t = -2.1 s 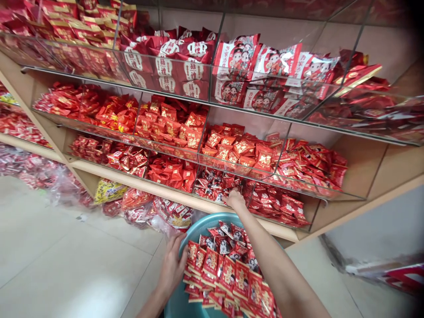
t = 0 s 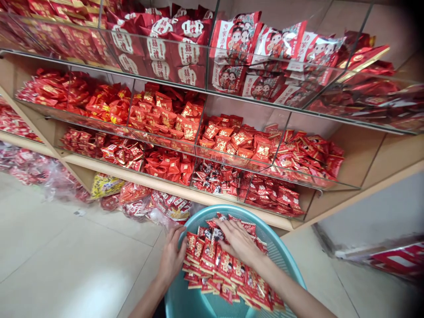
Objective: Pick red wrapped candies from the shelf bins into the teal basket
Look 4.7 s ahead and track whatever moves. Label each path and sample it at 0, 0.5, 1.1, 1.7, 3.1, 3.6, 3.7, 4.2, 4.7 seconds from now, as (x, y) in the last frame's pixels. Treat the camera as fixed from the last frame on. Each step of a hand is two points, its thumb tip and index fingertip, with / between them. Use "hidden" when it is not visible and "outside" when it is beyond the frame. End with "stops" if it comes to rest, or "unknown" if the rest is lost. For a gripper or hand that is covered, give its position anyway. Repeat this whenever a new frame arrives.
right hand: (222, 241)/(213, 219) (218, 202)/(216, 193) (215, 190)/(222, 184) (217, 188)/(222, 184) (207, 224)/(207, 219) (201, 223)/(201, 216) (201, 225)/(200, 217) (203, 232)/(200, 230) (202, 228)/(202, 220)

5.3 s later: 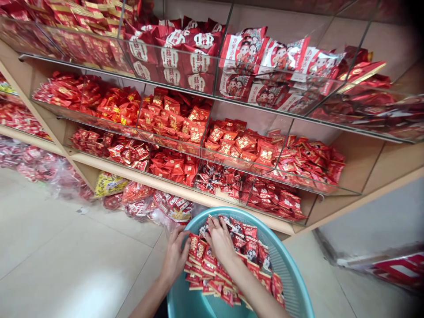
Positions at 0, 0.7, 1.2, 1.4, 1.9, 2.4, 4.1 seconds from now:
small red and white candy: hidden (212, 186) (216, 184) (225, 188) (241, 215) (244, 227) hidden
right hand: (207, 231)/(208, 218) (211, 188)/(208, 188) (214, 180)/(214, 184) (225, 182)/(223, 185) (238, 209)/(241, 215) (238, 217)/(240, 224) unknown

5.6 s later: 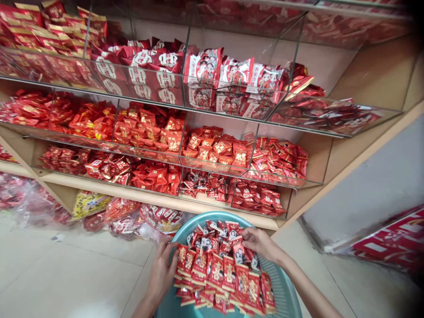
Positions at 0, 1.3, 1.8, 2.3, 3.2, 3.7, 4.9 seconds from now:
red and gold candy packet: hidden hidden hidden hidden (228, 235) (225, 236) (221, 239)
right hand: (241, 242)/(242, 239) (268, 161)/(268, 158) (274, 154)/(271, 156) (287, 156)/(285, 160) (268, 151)/(266, 157) (269, 158)/(271, 163) (264, 159)/(268, 166)

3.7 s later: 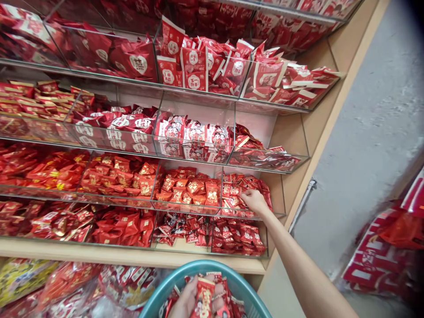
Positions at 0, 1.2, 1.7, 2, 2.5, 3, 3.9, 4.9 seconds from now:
red and gold candy packet: (204, 299) (198, 305) (196, 308) (197, 307) outside hidden hidden hidden
red and gold candy packet: hidden hidden hidden (250, 191) (213, 287) (197, 317) outside (185, 306)
left hand: (201, 273)/(209, 274) (200, 279)/(203, 278) (199, 282)/(201, 278) (199, 283)/(202, 279) (200, 279)/(208, 279) (208, 295)/(204, 281) (212, 313)/(202, 288) (186, 277)/(196, 278)
right hand: (241, 195)/(243, 200) (236, 196)/(241, 203) (237, 194)/(243, 198) (249, 185)/(252, 190) (215, 259)/(217, 262) (208, 242)/(211, 245) (228, 193)/(231, 196) (217, 284)/(220, 287)

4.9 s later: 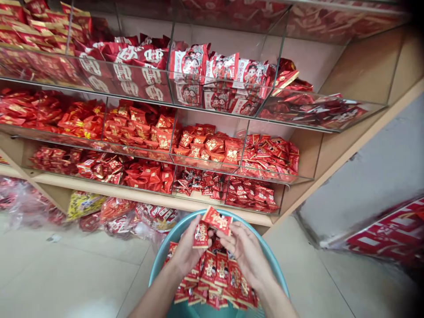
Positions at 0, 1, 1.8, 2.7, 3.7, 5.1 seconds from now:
red and gold candy packet: (217, 220) (197, 230) (196, 236) (164, 236) (161, 242) (206, 261)
left hand: (201, 216)/(210, 218) (204, 222)/(204, 216) (205, 228)/(202, 218) (172, 228)/(172, 220) (170, 234)/(171, 229) unknown
right hand: (229, 224)/(232, 227) (234, 208)/(234, 221) (246, 157)/(249, 160) (210, 233)/(212, 237) (186, 237)/(183, 241) (206, 277)/(197, 240)

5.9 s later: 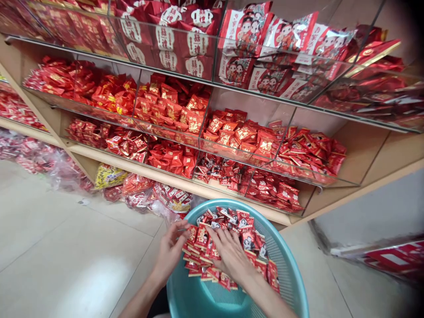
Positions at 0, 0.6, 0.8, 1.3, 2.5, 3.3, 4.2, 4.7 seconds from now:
left hand: (192, 231)/(189, 223) (194, 234)/(194, 227) (193, 233)/(193, 227) (196, 236)/(197, 229) (208, 253)/(217, 226) (194, 231)/(194, 213) unknown
right hand: (216, 259)/(206, 226) (214, 258)/(208, 225) (215, 257)/(208, 224) (236, 255)/(234, 222) (225, 265)/(223, 231) (315, 179)/(323, 161) (287, 155)/(293, 163) (286, 157)/(285, 159)

